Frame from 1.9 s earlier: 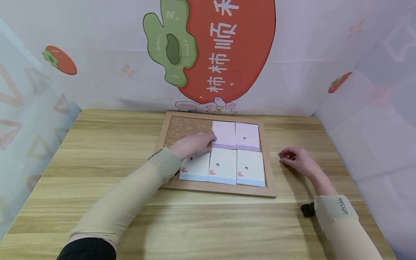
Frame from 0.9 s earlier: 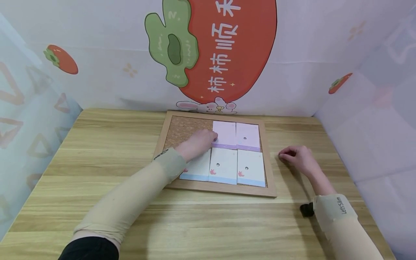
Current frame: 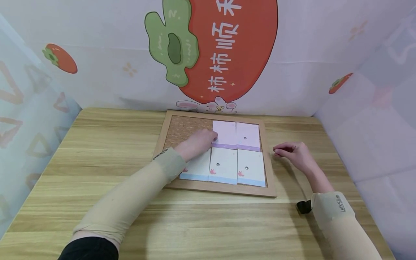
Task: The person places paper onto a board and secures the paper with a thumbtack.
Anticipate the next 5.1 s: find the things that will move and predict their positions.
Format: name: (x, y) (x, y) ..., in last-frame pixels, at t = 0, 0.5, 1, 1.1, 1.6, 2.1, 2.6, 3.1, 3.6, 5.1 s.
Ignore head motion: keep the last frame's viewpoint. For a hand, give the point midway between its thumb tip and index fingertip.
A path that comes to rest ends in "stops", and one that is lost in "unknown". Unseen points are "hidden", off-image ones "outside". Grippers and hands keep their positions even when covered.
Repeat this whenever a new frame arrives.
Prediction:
small metal thumbtack: (274, 151) (271, 148) (270, 150) (270, 150) (269, 147) (272, 144) (269, 145) (267, 144) (267, 143) (232, 137)
right hand: (272, 151) (270, 150) (268, 150) (268, 149) (270, 144) (270, 145) (268, 144) (266, 143) (264, 141) (229, 136)

